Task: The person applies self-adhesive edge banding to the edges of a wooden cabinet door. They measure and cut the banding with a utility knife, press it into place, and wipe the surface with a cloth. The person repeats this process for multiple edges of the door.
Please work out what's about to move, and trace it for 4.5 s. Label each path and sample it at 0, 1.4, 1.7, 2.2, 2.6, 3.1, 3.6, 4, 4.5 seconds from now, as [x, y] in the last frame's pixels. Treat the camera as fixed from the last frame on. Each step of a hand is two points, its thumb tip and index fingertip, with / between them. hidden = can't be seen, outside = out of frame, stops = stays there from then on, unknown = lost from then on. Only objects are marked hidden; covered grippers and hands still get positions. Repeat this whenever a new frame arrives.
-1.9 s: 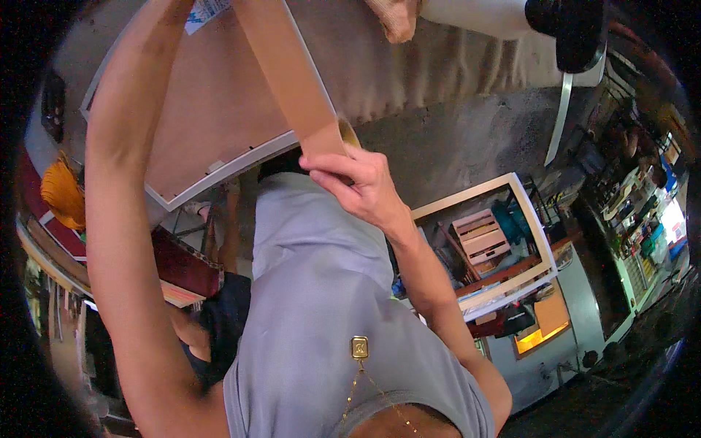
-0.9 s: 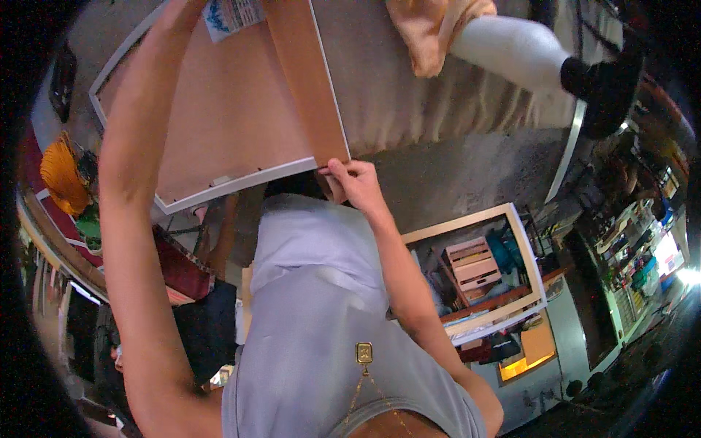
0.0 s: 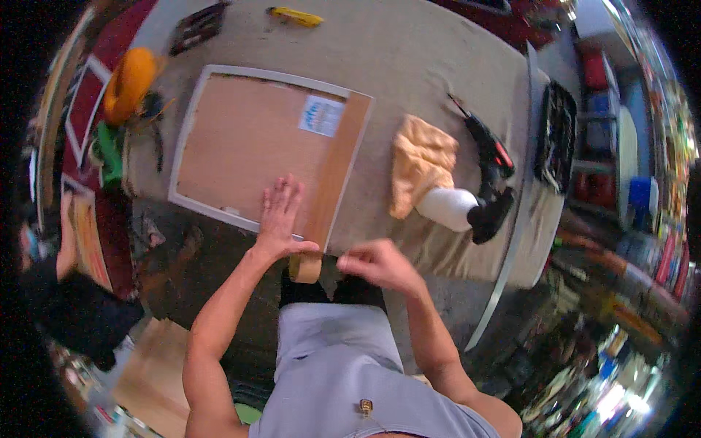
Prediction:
white-framed wooden panel: [268, 151] [268, 151] [268, 151] [268, 151] [268, 151] [285, 171] [275, 149] [287, 148] [277, 154]
roll of brown tape: [306, 266] [298, 274] [299, 275] [301, 275] [303, 275] [269, 276] [231, 142] stops
yellow utility knife: [297, 16] [342, 242] [336, 251] [338, 253] [354, 257] [362, 151] [284, 62] [366, 105] [332, 222]
left hand: [315, 248]/[299, 185] [311, 261]/[286, 234] [312, 264]/[286, 234] [310, 265]/[284, 235] [309, 266]/[286, 235] [301, 276]/[273, 236] [252, 216]/[231, 221] [236, 165]/[209, 161] [197, 196]/[192, 178]
right hand: [340, 260]/[345, 257] [346, 252]/[342, 236] [340, 256]/[332, 245] [340, 257]/[335, 249] [357, 261]/[353, 256] [346, 166]/[356, 146] [289, 74]/[292, 63] [351, 114]/[361, 106] [328, 225]/[337, 215]

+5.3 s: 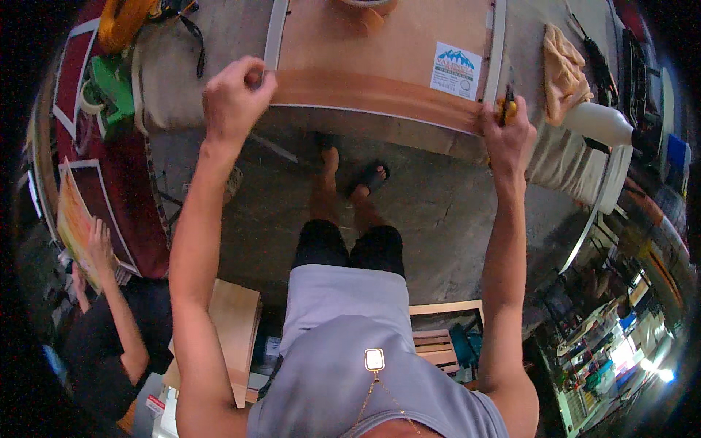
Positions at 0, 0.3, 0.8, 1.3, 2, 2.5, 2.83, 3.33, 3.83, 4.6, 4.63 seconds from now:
white-framed wooden panel: [383, 49] [386, 52] [389, 56] [394, 57] [394, 57] [394, 57] [394, 57] [394, 57] [400, 16] [384, 45] [386, 45]
yellow utility knife: [508, 109] [509, 129] [509, 131] [485, 136] [479, 143] [310, 138] [281, 111] [277, 126] [530, 149] [535, 109] [535, 109]
orange cloth: [563, 72] [563, 72] [563, 72] [563, 72] [563, 72] [563, 72] [563, 72] [563, 72] [563, 72] [598, 94] [610, 108]
left hand: [270, 73]/[262, 75] [272, 104]/[274, 94] [462, 153]/[468, 125] [454, 108]/[454, 95] [456, 105]/[448, 97] [385, 78]/[386, 72] [369, 83]/[376, 81] [370, 88]/[392, 84] [290, 104]/[304, 82] [268, 112]/[266, 91] [268, 112]/[265, 91]
right hand: [488, 103]/[500, 103] [488, 122]/[499, 125] [487, 120]/[497, 122] [469, 141]/[476, 129] [464, 152]/[473, 144] [310, 156]/[322, 130] [274, 125]/[294, 102] [267, 152]/[289, 125] [510, 165]/[532, 135] [599, 73]/[607, 70] [607, 86]/[615, 83]

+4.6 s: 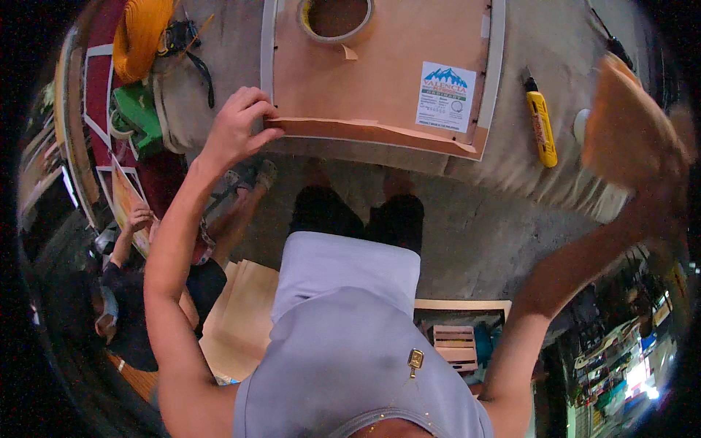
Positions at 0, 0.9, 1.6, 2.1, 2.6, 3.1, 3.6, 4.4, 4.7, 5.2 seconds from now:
white-framed wooden panel: [381, 60] [359, 83] [373, 88] [375, 85] [369, 83] [376, 79] [382, 52] [387, 22] stops
orange cloth: [630, 126] [342, 146] [354, 177] [328, 151] [379, 169] [410, 163] [335, 163] [576, 169] stops
left hand: [276, 131]/[271, 114] [280, 130]/[285, 104] [317, 44]/[310, 38] [318, 40]/[311, 37] [318, 41]/[313, 36] [319, 44]/[312, 39] [311, 41]/[304, 36] [438, 122]/[439, 114] [453, 126]/[454, 118] [289, 106]/[290, 94]
right hand: [629, 99]/[640, 95] [325, 141]/[341, 129] [389, 138]/[393, 122] [322, 138]/[323, 120] [386, 140]/[394, 124] [391, 128]/[396, 110] [303, 115]/[306, 112] [476, 136]/[486, 125] [461, 132]/[472, 122] [466, 135]/[479, 125]

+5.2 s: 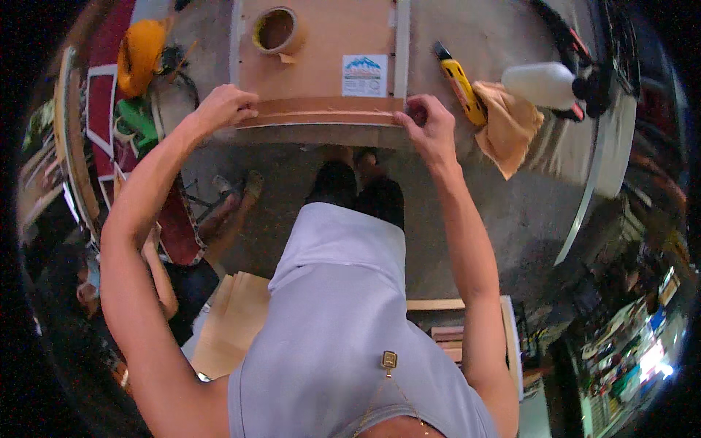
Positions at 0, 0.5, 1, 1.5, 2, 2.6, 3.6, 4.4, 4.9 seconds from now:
roll of brown tape: [278, 31] [306, 33] [326, 74] [350, 82] [370, 40] outside outside [376, 176] [375, 183]
left hand: [257, 113]/[257, 103] [316, 52]/[333, 26] [293, 39]/[294, 41] outside outside outside outside unknown
right hand: [399, 116]/[411, 105] [388, 94]/[391, 84] [325, 102]/[321, 80] [358, 95]/[360, 74] [354, 43]/[363, 39] outside outside/[391, 4] [366, 169]/[363, 165] [366, 166]/[362, 168]

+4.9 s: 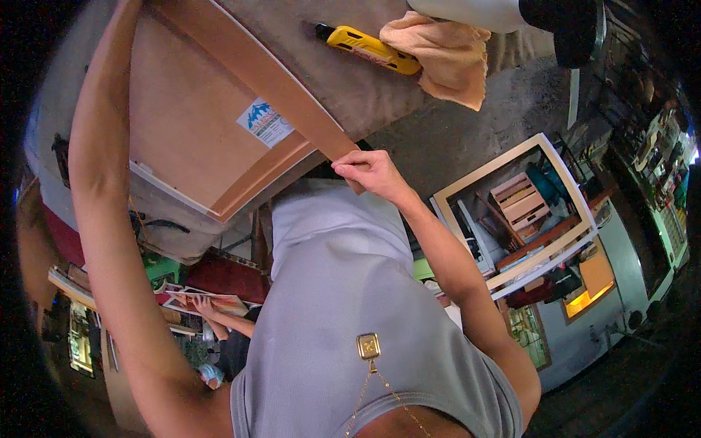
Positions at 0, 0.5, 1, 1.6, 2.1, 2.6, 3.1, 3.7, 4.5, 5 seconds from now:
roll of brown tape: [356, 173] [355, 167] [359, 164] [354, 169] [358, 166] [361, 152] [362, 154] [376, 178] [223, 197] [223, 197]
yellow utility knife: [370, 49] [370, 49] [370, 49] [343, 26] [340, 118] [340, 127] [353, 118] [350, 56] [335, 16] [335, 16]
right hand: [338, 170]/[336, 169] [336, 137]/[340, 158] [340, 124]/[344, 147] [362, 38]/[348, 10] [347, 120]/[332, 112] [345, 127]/[335, 125] [360, 121]/[347, 120] [352, 75]/[341, 57] [351, 112]/[321, 93] [348, 114]/[321, 94]

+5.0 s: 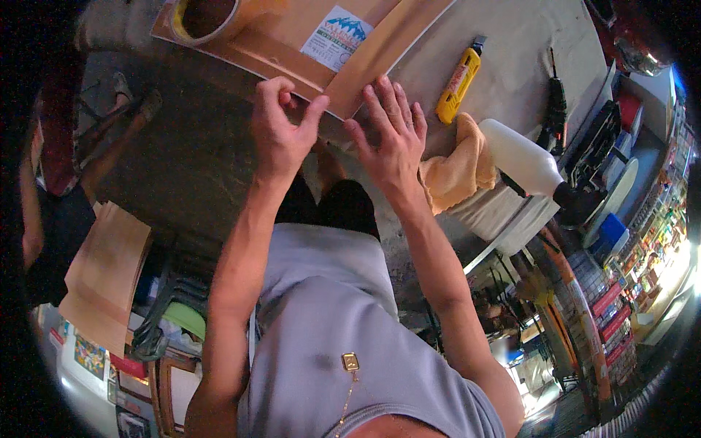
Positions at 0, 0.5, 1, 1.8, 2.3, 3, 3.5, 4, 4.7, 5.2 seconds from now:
left hand: [321, 96]/[290, 86] [332, 102]/[299, 87] [345, 104]/[322, 83] [336, 94]/[311, 84] [321, 86]/[304, 82] [338, 94]/[309, 88] [332, 102]/[317, 92] [331, 101]/[318, 92] [330, 103]/[316, 93] [334, 97]/[318, 92]
right hand: [351, 124]/[367, 89] [354, 124]/[368, 91] [367, 129]/[373, 94] [375, 127]/[372, 90] [371, 126]/[367, 88] [436, 83]/[462, 50] [380, 73]/[378, 65] [353, 106]/[348, 97] [356, 126]/[352, 118] outside

